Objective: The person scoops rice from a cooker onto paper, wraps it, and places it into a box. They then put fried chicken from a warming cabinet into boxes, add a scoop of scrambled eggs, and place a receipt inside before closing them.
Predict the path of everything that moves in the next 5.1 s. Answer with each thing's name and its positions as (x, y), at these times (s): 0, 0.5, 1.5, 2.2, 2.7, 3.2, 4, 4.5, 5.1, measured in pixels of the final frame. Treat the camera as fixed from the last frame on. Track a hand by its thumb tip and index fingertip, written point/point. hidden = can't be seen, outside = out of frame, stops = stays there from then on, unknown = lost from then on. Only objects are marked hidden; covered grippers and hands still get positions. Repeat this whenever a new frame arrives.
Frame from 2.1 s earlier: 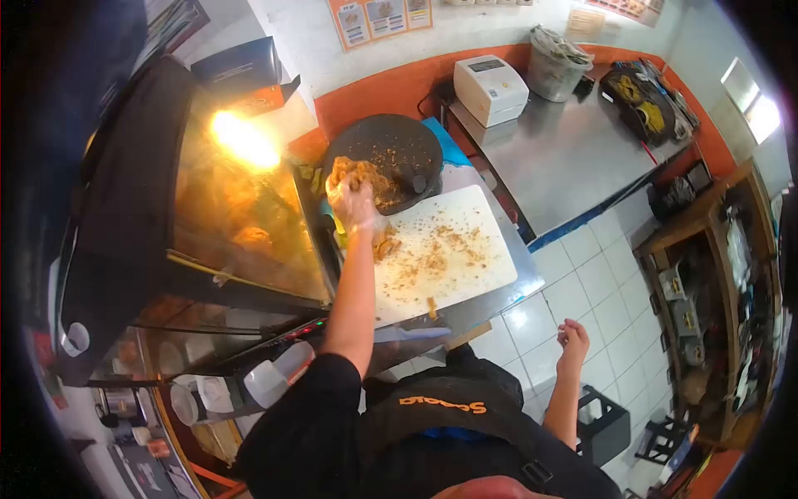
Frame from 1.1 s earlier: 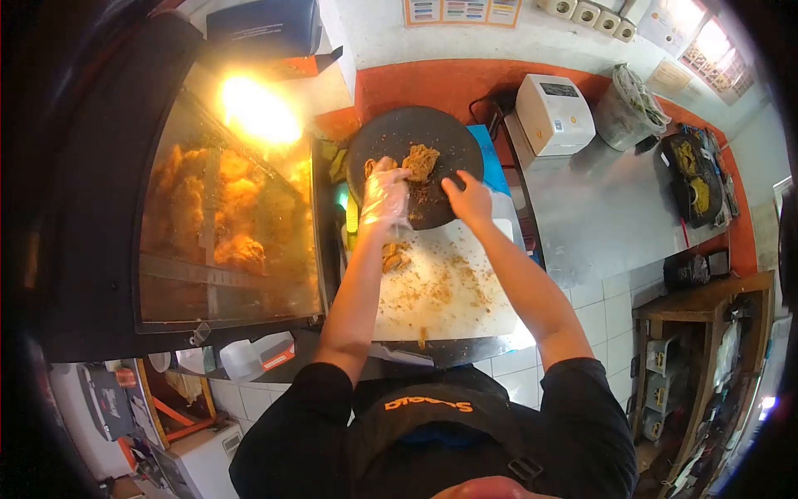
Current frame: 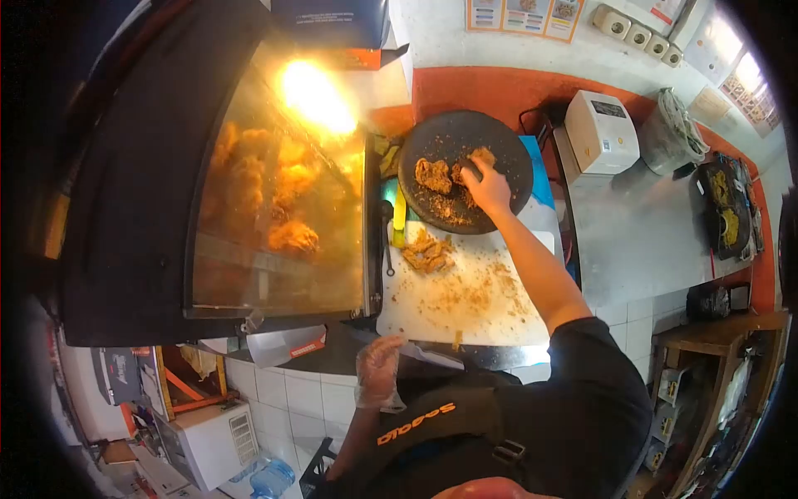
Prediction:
dark stone pestle: (466, 170) (487, 157) (466, 173) (449, 142) (437, 147) (440, 159) (436, 158) (460, 183) (494, 203)
left hand: (395, 353)/(401, 345) (384, 357)/(387, 349) (394, 357)/(398, 350) (389, 372)/(393, 364) (379, 376)/(382, 369) (377, 377)/(381, 372) (379, 386)/(383, 380) (409, 349)/(412, 340) (459, 211)/(446, 154)
right hand: (463, 166)/(473, 154) (476, 149)/(489, 138) (463, 167)/(471, 156) (442, 151)/(451, 138) (425, 149)/(437, 139) (429, 166)/(439, 155) (426, 163)/(436, 153) (455, 190)/(463, 175) (554, 282)/(566, 262)

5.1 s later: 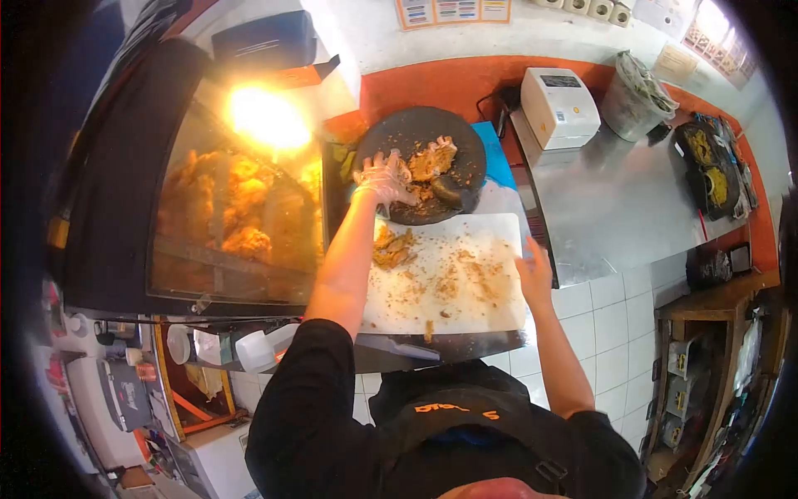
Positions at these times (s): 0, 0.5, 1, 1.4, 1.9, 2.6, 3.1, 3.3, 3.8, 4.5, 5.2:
fried chicken piece: (390, 178) (397, 188) (365, 193) (349, 358) (249, 352) stops
fried chicken piece: (431, 160) (431, 160) (431, 160) (431, 160) (431, 160) (431, 160) (442, 158) (427, 164) (392, 163) (398, 177) (377, 168)
left hand: (411, 203)/(393, 151) (406, 190)/(405, 177) (350, 191)/(360, 182) (326, 353)/(348, 339) (244, 341)/(248, 336) (410, 221)/(420, 186) (421, 182)/(463, 152) (421, 184)/(444, 164) (396, 160)/(389, 150) (399, 201)/(403, 165) (372, 148)/(376, 145)
right hand: (518, 261)/(528, 239) (564, 332)/(570, 320) (566, 331)/(569, 321) (550, 313)/(553, 304) (554, 318)/(556, 308) (577, 350)/(582, 341) (588, 378)/(593, 372) (583, 369)/(588, 362) (582, 364)/(586, 357) stops

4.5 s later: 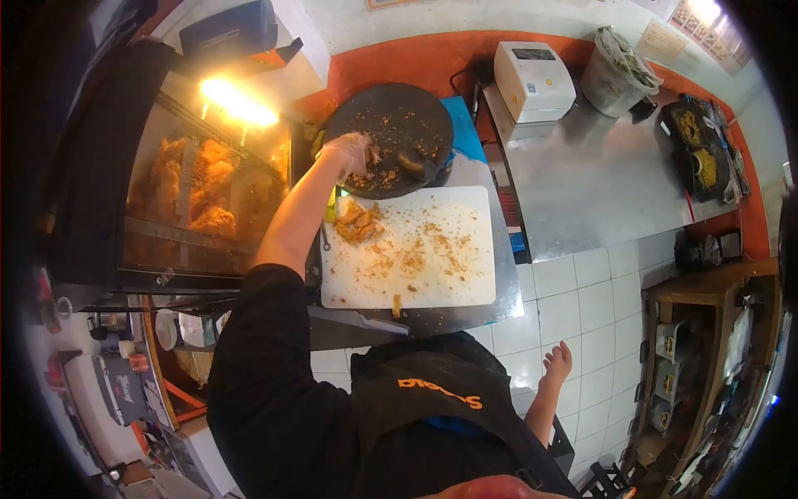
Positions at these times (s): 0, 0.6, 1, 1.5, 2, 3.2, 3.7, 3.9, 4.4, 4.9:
fried chicken piece: (364, 152) (342, 144) (325, 160) (315, 293) (219, 365) (196, 327) stops
small scrap of fried chicken: hidden (380, 154) (380, 154) (380, 154) (380, 154) (380, 154) (380, 154) (380, 149) (343, 270) (231, 329)
left hand: (364, 176)/(369, 141) (335, 125)/(340, 122) (313, 147)/(334, 139) (294, 283)/(316, 270) (207, 364)/(211, 349) (194, 339)/(193, 334) (383, 194)/(387, 180) (386, 161)/(385, 147) (337, 278)/(336, 270) (221, 334)/(220, 328)
right hand: (554, 349)/(560, 341) (554, 346)/(559, 339) (552, 342)/(556, 335) (538, 302)/(541, 293) (475, 294)/(480, 280) (398, 377)/(412, 366) (474, 411)/(486, 403) (503, 440)/(514, 434) (515, 372)/(526, 359) (413, 321)/(422, 306)

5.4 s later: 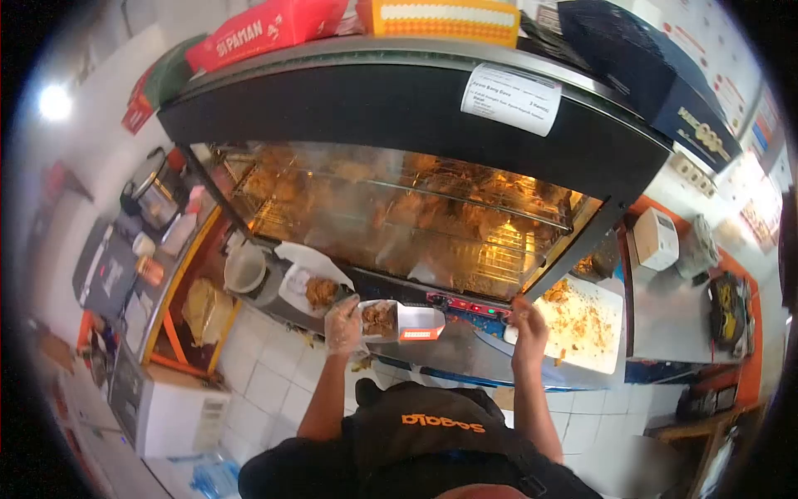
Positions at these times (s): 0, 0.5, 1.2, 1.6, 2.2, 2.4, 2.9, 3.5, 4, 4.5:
fried chicken piece: (379, 319) (378, 318) (379, 319) (380, 319) (381, 318) (381, 326) (360, 324) (360, 323) (375, 336) (412, 366)
fried chicken piece: (322, 292) (322, 292) (322, 292) (322, 292) (322, 292) (322, 292) (322, 292) (322, 292) (343, 302) hidden
small white and orange takeaway box: (400, 322) (397, 321) (398, 322) (398, 323) (402, 322) (400, 325) (378, 320) (378, 319) (390, 327) (431, 348)
wide takeaway box with flap lid: (314, 286) (314, 286) (314, 286) (314, 286) (314, 286) (314, 286) (314, 286) (319, 287) (331, 299) (362, 331)
white paper receipt: (511, 99) (507, 105) (505, 126) (506, 128) (509, 132) (513, 135) (516, 196) (472, 351) (478, 372) (499, 390)
left hand: (357, 308)/(356, 301) (355, 320)/(356, 314) (357, 319)/(359, 314) (358, 321)/(361, 315) (366, 306)/(369, 300) (363, 309)/(361, 310) (336, 310)/(333, 308) (342, 305)/(341, 305) (358, 322)/(348, 321) (398, 353)/(386, 352)
right hand: (521, 315)/(520, 303) (506, 146)/(562, 121) (522, 160)/(540, 134) (523, 164)/(539, 137) (526, 169)/(540, 144) (529, 174)/(544, 150) (526, 238)/(536, 212) (488, 354)/(496, 341) (493, 376)/(501, 367) (508, 393)/(514, 383)

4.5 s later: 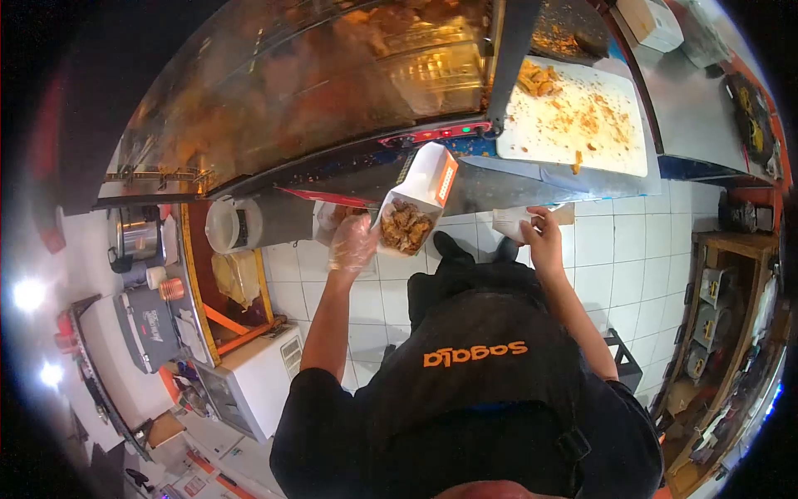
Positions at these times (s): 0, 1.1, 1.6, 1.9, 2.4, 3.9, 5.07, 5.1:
fried chicken piece: (405, 228) (704, 142) (717, 127) (714, 127) (721, 117) stops
fried chicken piece: hidden (679, 118) (694, 99) stops
small white and orange takeaway box: (416, 200) (705, 128) (716, 119) (713, 119) (717, 105) stops
wide takeaway box with flap lid: (334, 218) (681, 118) (697, 95) stops
white paper receipt: (511, 225) (707, 252) (742, 201) (744, 147) (725, 136) stops
left hand: (379, 224)/(368, 228) (707, 139)/(701, 136) (721, 119)/(715, 110) (722, 140)/(724, 131) (731, 131)/(730, 126) (757, 136)/(755, 131) (737, 122)/(736, 123) (735, 119)/(734, 120)
right hand: (523, 225)/(528, 210) (711, 258)/(710, 253) (741, 207)/(742, 199) (744, 155)/(742, 143) (728, 145)/(725, 133) (769, 151)/(768, 152) (742, 121)/(739, 119) (738, 118)/(736, 116)

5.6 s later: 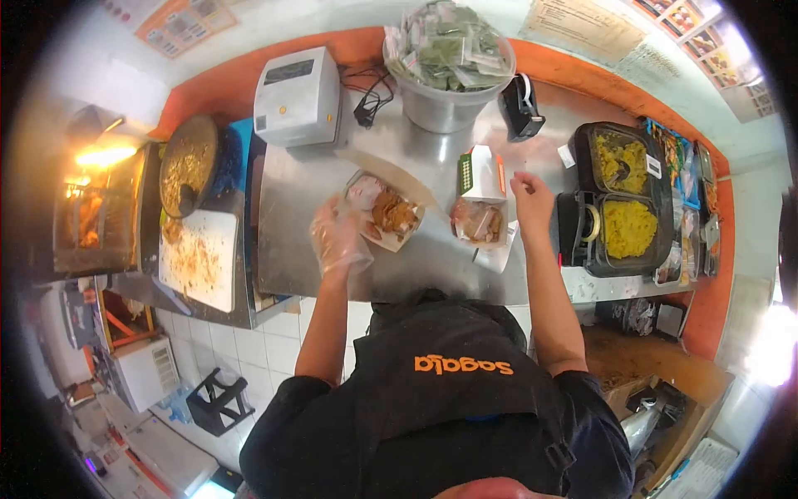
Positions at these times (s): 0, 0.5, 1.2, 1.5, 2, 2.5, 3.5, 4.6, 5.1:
clear packet of green leaves: hidden (464, 64) (408, 218) stops
black-framed transparent food warmer lid: (622, 197) (622, 197) (622, 197) (622, 197) (634, 196) (678, 148) (685, 120) (667, 114) (667, 114)
small dark serving scoop: (621, 171) (621, 171) (621, 171) (621, 171) (621, 171) (619, 167) (614, 159) (610, 175) (604, 173)
left hand: (354, 210)/(338, 198) (349, 209)/(344, 204) (374, 235)/(369, 231) (362, 229)/(355, 228) (579, 280)/(576, 273) (691, 175)/(691, 179) (706, 98)/(709, 102) (596, 185)/(586, 176) (576, 173)/(574, 174)
right hand: (511, 180)/(513, 175) (460, 45)/(476, 37) (461, 214)/(458, 205) (613, 278)/(610, 279) (630, 281)/(624, 274) (628, 187)/(627, 192) (617, 170)/(617, 168) (614, 186)/(613, 185) (607, 178)/(605, 179)

